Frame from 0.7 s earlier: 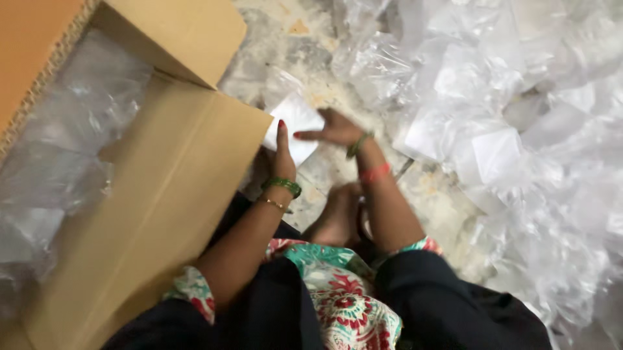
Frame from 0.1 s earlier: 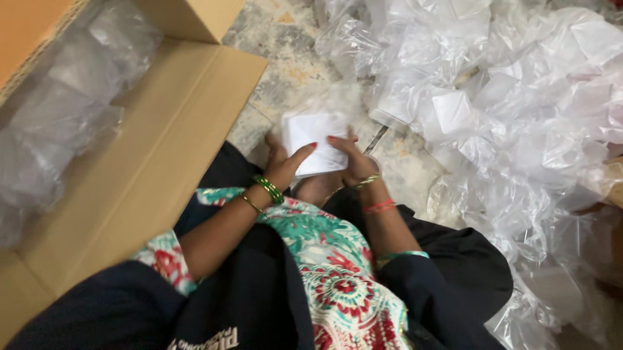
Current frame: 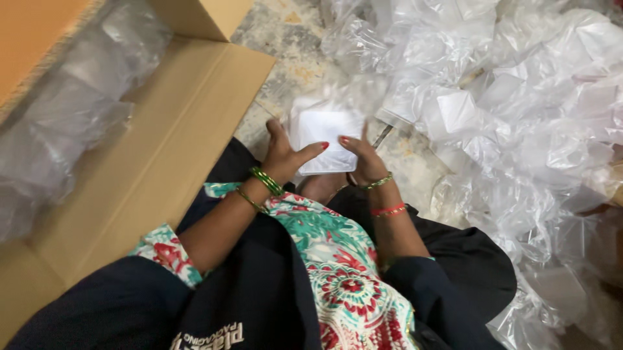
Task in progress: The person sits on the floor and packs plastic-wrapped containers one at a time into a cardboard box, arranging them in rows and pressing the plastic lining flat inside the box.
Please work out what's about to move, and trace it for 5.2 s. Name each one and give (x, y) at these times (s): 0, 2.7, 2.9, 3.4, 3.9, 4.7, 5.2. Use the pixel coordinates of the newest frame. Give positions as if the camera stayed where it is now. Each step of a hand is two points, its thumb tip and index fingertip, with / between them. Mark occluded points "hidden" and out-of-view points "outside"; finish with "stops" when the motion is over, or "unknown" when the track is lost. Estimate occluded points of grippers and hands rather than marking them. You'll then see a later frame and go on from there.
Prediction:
plastic-wrapped clear container: (407, 97) (407, 97) (415, 105) (417, 99) (340, 107) outside outside
left hand: (318, 145)/(282, 115) (187, 107)/(158, 69) (339, 131)/(335, 110) (395, 100)/(381, 105) (319, 108)/(321, 108) outside outside
right hand: (344, 141)/(345, 119) (421, 141)/(466, 101) (401, 121)/(449, 98) (398, 109)/(408, 123) (342, 111)/(332, 110) (181, 166)/(158, 152) (206, 178)/(182, 162)

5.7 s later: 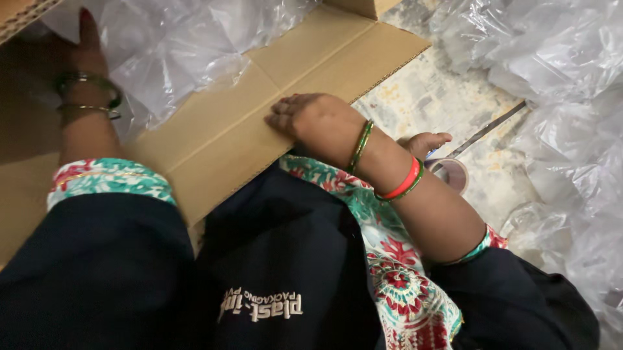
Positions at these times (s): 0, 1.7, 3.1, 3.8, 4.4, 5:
plastic-wrapped clear container: hidden hidden hidden (478, 96) (344, 53) (142, 37)
plastic-wrapped clear container: hidden hidden hidden (516, 37) (567, 101) (580, 109)
left hand: (96, 26)/(47, 6) (49, 10)/(12, 54) unknown
right hand: (295, 129)/(269, 111) (300, 131)/(276, 116) (466, 84)/(502, 62) (481, 59)/(575, 7) (611, 116)/outside (558, 118)/outside

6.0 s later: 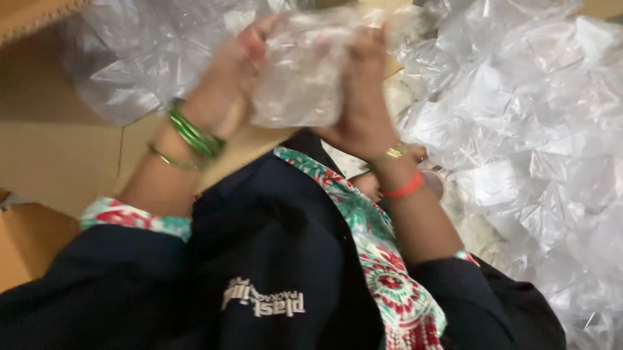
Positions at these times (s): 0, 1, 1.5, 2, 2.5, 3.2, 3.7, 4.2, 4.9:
plastic-wrapped clear container: (304, 73) (193, 76) (161, 77) hidden hidden hidden hidden hidden hidden
plastic-wrapped clear container: hidden (429, 129) (429, 129) (429, 129) (429, 139) (443, 143) (279, 25) (315, 25) (315, 25)
plastic-wrapped clear container: hidden hidden hidden hidden (487, 95) (487, 95) (487, 95) (484, 99) (441, 121)
right hand: (300, 117)/(340, 48) (293, 142)/(272, 120) (290, 157)/(275, 129) (417, 150)/(439, 131) (484, 158)/(513, 164) (466, 156)/(453, 148) (326, 133)/(334, 88) (480, 94)/(518, 93) (443, 128)/(444, 137)

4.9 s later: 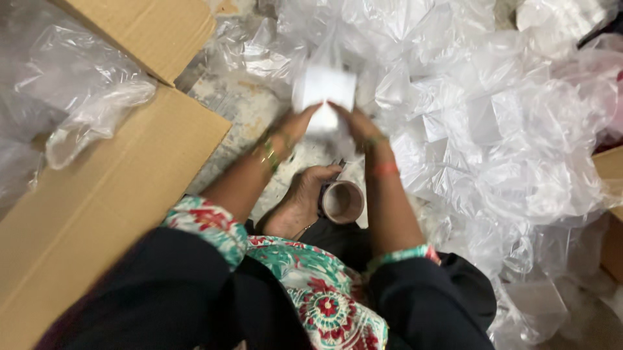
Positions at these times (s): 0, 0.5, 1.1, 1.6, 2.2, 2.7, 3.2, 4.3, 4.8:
plastic-wrapped clear container: (326, 95) (326, 142) (17, 124) (22, 92) (38, 96) (38, 96) hidden hidden hidden
plastic-wrapped clear container: hidden hidden hidden hidden (377, 20) (335, 111) (146, 217) (104, 246) (15, 270)
plastic-wrapped clear container: hidden hidden hidden hidden hidden hidden hidden (214, 169) (157, 170)
left hand: (322, 102)/(310, 110) (319, 166)/(264, 108) (22, 140)/outside (68, 112)/(49, 137) (360, 83)/(340, 86) (337, 110)/(334, 99) (113, 228)/(138, 198) (47, 255)/(86, 216) outside
right hand: (331, 103)/(340, 104) (339, 166)/(335, 140) (303, 121)/(317, 87) (405, 28)/(423, 22) (372, 18)/outside (345, 102)/(355, 81) (223, 165)/(226, 119) (207, 169)/(203, 151) (206, 187)/(208, 155)

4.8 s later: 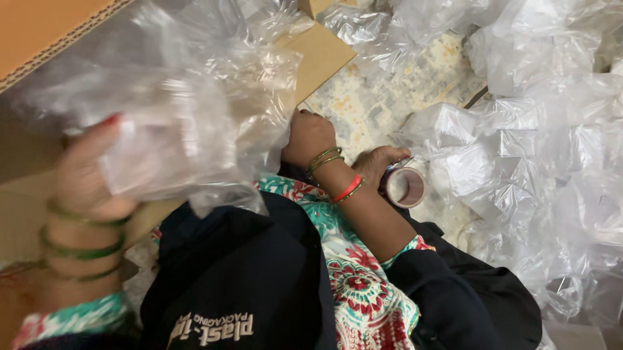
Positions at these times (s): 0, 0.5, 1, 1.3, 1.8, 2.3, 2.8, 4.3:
plastic-wrapped clear container: (253, 122) (233, 114) (219, 127) (109, 77) (159, 39) hidden hidden hidden
plastic-wrapped clear container: hidden hidden hidden (329, 129) (331, 148) (332, 172) (319, 160) hidden
left hand: (119, 126)/(137, 135) (208, 71)/(222, 74) (201, 119)/(201, 109) (113, 65)/(93, 48) (202, 88)/(104, 45) (315, 184)/(309, 147) (307, 174)/(294, 126) unknown
right hand: (286, 148)/(296, 121) (280, 150)/(291, 134) (297, 143)/(302, 128) (333, 151)/(355, 114) (450, 173)/(475, 146) (411, 129)/(448, 85) (363, 145)/(379, 125) (475, 97)/(534, 94)

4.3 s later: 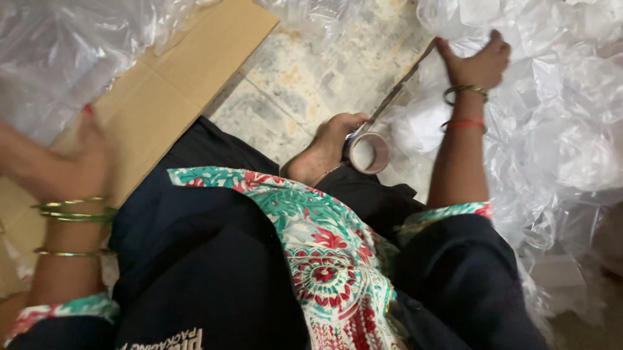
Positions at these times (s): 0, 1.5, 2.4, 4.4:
plastic-wrapped clear container: (467, 53) (396, 50) stops
plastic-wrapped clear container: (423, 124) (424, 113) (420, 117) (414, 158)
right hand: (431, 42)/(490, 29) (414, 89)/(465, 80) (428, 94)/(495, 84) (321, 64)/(356, 26)

